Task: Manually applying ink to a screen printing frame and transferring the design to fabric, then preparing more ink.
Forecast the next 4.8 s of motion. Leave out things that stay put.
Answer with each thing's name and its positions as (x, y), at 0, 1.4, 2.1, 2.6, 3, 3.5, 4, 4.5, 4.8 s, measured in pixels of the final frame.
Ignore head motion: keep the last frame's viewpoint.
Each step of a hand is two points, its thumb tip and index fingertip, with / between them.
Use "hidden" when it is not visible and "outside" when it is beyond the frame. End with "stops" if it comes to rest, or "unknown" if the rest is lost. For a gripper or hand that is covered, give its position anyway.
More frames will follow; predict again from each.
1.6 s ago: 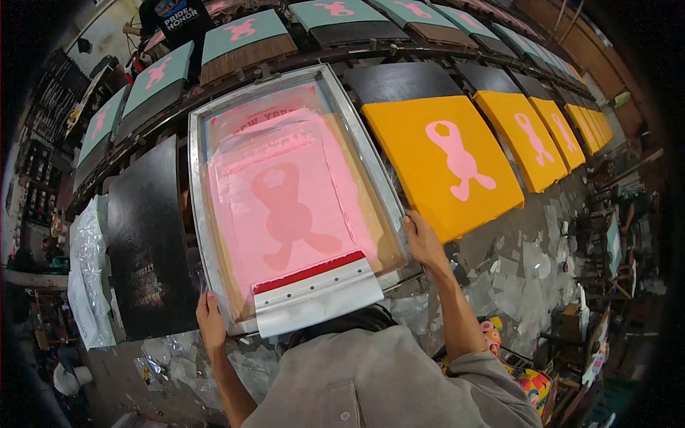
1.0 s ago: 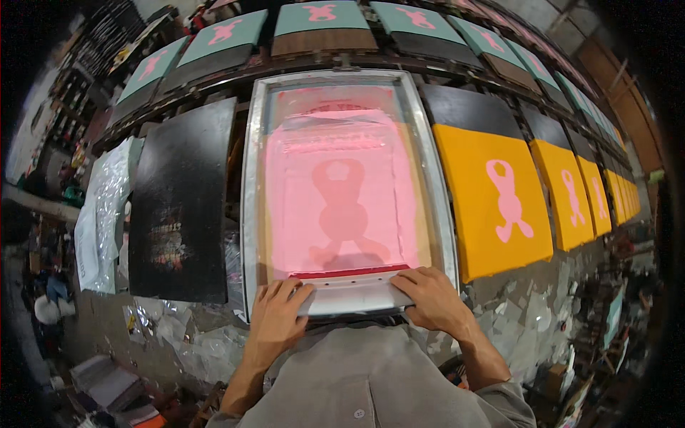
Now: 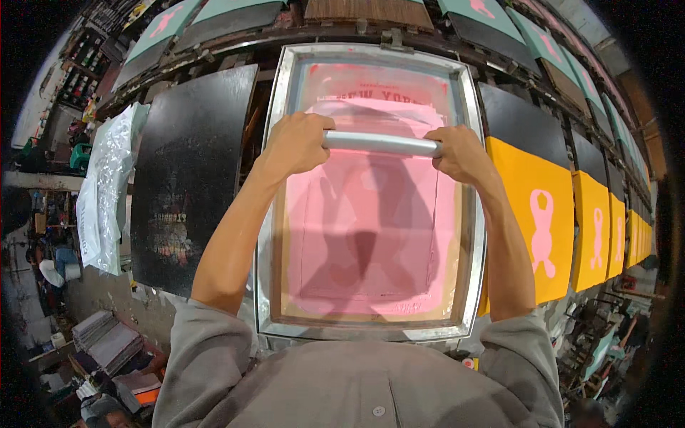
aluminum squeegee with red blade: (381, 143) (374, 295) (376, 139) (376, 126) (376, 115) (374, 183) (371, 270) (369, 310) (379, 216)
left hand: (316, 150)/(325, 137) (309, 306)/(315, 288) (313, 145)/(320, 131) (313, 128)/(320, 113) (310, 121)/(322, 107) (310, 186)/(317, 172) (309, 275)/(314, 260) (317, 321)/(314, 302) (304, 224)/(311, 208)
right hand: (441, 159)/(430, 148) (435, 299)/(426, 284) (436, 151)/(422, 137) (437, 135)/(424, 123) (436, 127)/(424, 115) (440, 189)/(427, 179) (432, 278)/(421, 262) (432, 316)/(419, 301) (453, 225)/(439, 212)

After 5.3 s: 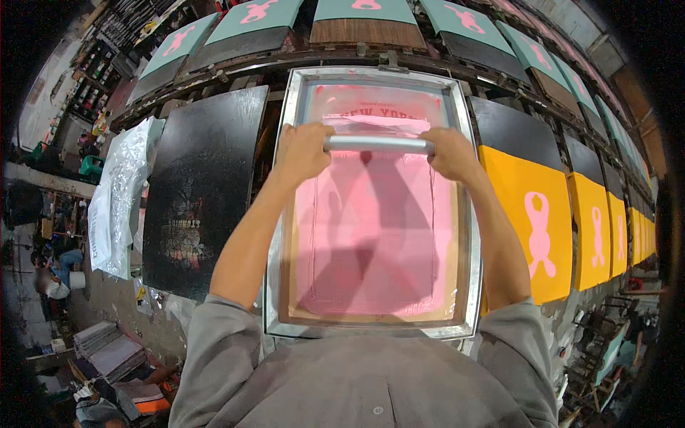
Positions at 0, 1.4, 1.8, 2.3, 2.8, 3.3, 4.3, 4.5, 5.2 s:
metal screen printing frame with pink ink: (375, 190) (375, 190) (376, 192) (373, 194) (492, 217) (544, 294) (289, 227) (229, 276) (217, 337)
aluminum squeegee with red blade: (379, 144) (371, 324) (372, 319) (371, 320) (460, 345) (493, 377) (369, 372) (332, 354) (318, 355)
left hand: (322, 152)/(329, 140) (315, 346)/(329, 321) (266, 289)/(265, 282) (261, 286)/(266, 285) (391, 309)/(378, 284) (483, 332)/(472, 306) (272, 374)/(267, 368) (263, 404)/(264, 398) outside/(294, 422)
right hand: (433, 155)/(422, 144) (430, 344)/(422, 316) (482, 283)/(480, 277) (484, 281)/(479, 280) (544, 333)/(537, 327) (539, 385)/(538, 382) (489, 278)/(476, 276) (449, 215)/(448, 211) (389, 179)/(395, 165)

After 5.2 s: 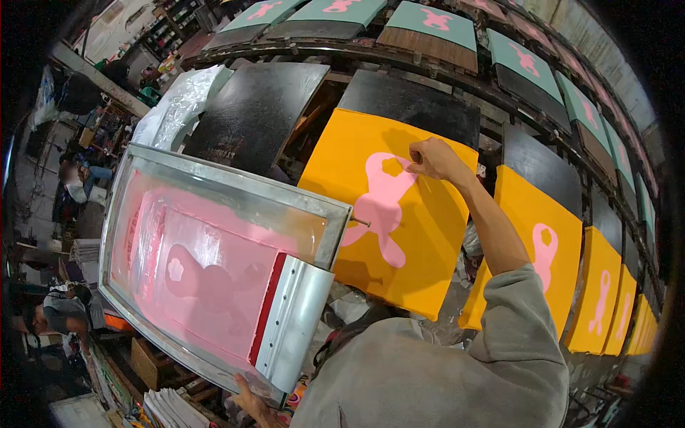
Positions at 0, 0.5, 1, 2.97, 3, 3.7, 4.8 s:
metal screen printing frame with pink ink: (209, 262) (213, 246) (213, 245) (210, 249) (210, 249) (211, 246) (211, 231)
aluminum squeegee with red blade: (292, 321) (300, 315) (298, 314) (298, 311) (298, 310) (298, 307) (312, 300)
left hand: (234, 375)/(241, 374) (234, 364)/(237, 361) (232, 361)/(232, 359) (237, 363)/(234, 359) (238, 363)/(234, 359) (235, 360)/(228, 357) (235, 345)/(228, 341)
right hand: (410, 170)/(419, 160) (411, 169)/(419, 161) (412, 173)/(421, 162) (418, 162)/(426, 158) (418, 161)/(426, 157) (446, 154)/(440, 158) (322, 181)/(322, 167)

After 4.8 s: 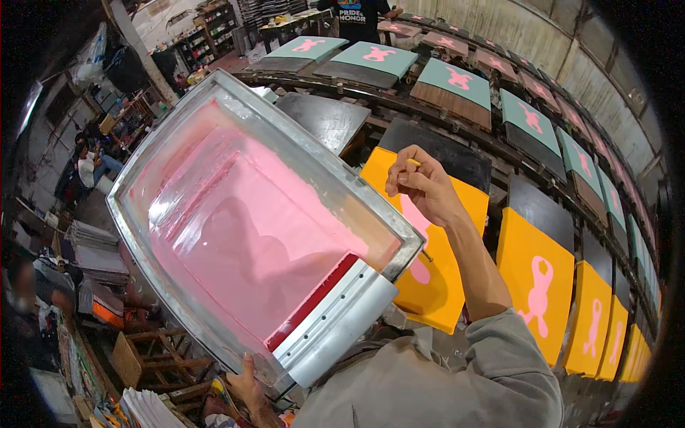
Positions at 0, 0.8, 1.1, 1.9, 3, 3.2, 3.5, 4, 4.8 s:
metal screen printing frame with pink ink: (248, 223) (251, 217) (250, 214) (260, 222) (344, 220) (361, 231) (385, 238) stops
aluminum squeegee with red blade: (333, 319) (330, 322) (328, 322) (334, 322) (332, 346) (333, 343) (337, 338) (340, 325) (329, 329)
left hand: (243, 354)/(232, 352) (247, 345)/(233, 346) (250, 343)/(237, 345) (253, 343)/(243, 341) (255, 306)/(253, 295) (263, 287)/(262, 284) (277, 267)/(280, 274) (280, 245)/(287, 257) (279, 300)/(285, 275)
right hand: (399, 177)/(401, 166) (318, 151)/(303, 137) (274, 119)/(258, 102) (317, 141)/(314, 124) (459, 299)/(454, 291) (458, 317)/(457, 306) (456, 337)/(451, 334) (456, 329)/(454, 327) (386, 367)/(401, 339)

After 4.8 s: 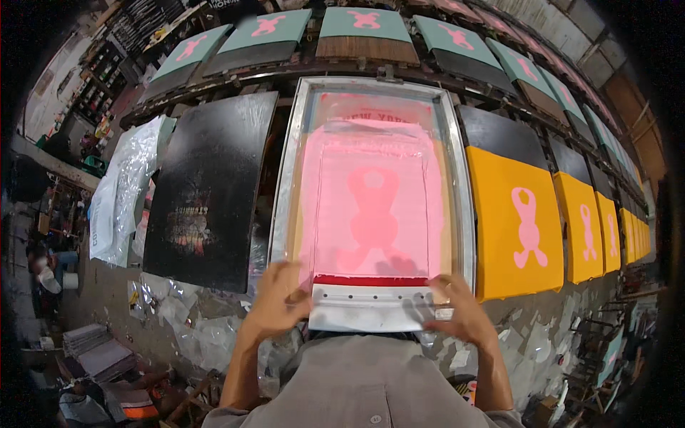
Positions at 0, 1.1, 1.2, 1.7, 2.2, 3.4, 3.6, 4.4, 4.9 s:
aluminum squeegee with red blade: (371, 304) (374, 128) (374, 131) (374, 181) (373, 257) (373, 160) (375, 150) (375, 133) (371, 298)
left hand: (307, 302)/(298, 274) (330, 134)/(334, 123) (327, 138)/(333, 127) (321, 185)/(326, 175) (319, 262)/(323, 247) (325, 163)/(333, 151) (324, 157)/(330, 146) (318, 139)/(329, 126) (314, 308)/(333, 285)
right hand: (438, 310)/(440, 278) (421, 136)/(411, 126) (422, 141)/(413, 134) (427, 187)/(415, 178) (428, 261)/(417, 247) (421, 166)/(412, 156) (422, 161)/(412, 151) (428, 146)/(416, 135) (432, 310)/(419, 286)

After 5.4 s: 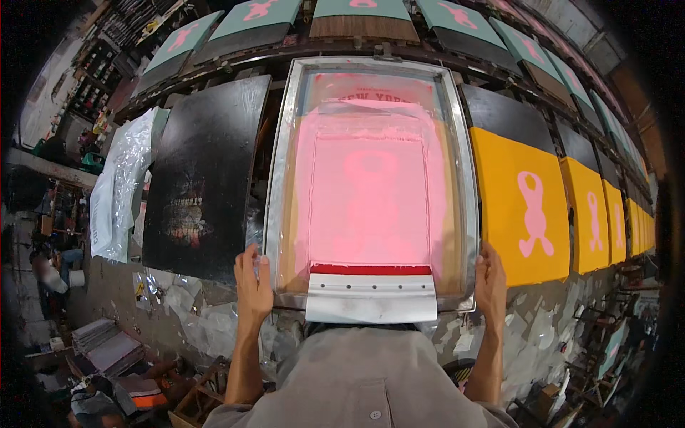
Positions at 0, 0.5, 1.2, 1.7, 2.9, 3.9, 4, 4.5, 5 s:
metal screen printing frame with pink ink: (372, 178) (369, 174) (363, 178) (244, 225) (126, 321) (104, 327) (108, 330) (122, 338) (128, 344)
aluminum squeegee with red blade: (371, 294) (370, 294) (363, 289) (293, 349) (184, 384) (166, 361) (171, 364) (192, 372) (199, 375)
left hand: (275, 267)/(265, 250) (261, 255)/(263, 251) (254, 253)/(256, 250) (187, 352)/(194, 346) (162, 406)/(158, 406) (156, 418)/(163, 414) (157, 418)/(164, 414) (178, 427)/(179, 421) (182, 423)/(184, 415)
right hand: (470, 266)/(475, 249) (478, 255)/(475, 252) (475, 252)/(469, 249) (387, 267)/(386, 249) (148, 326)/(152, 307) (130, 290)/(130, 279) (137, 293)/(137, 282) (159, 310)/(156, 295) (166, 319)/(163, 302)

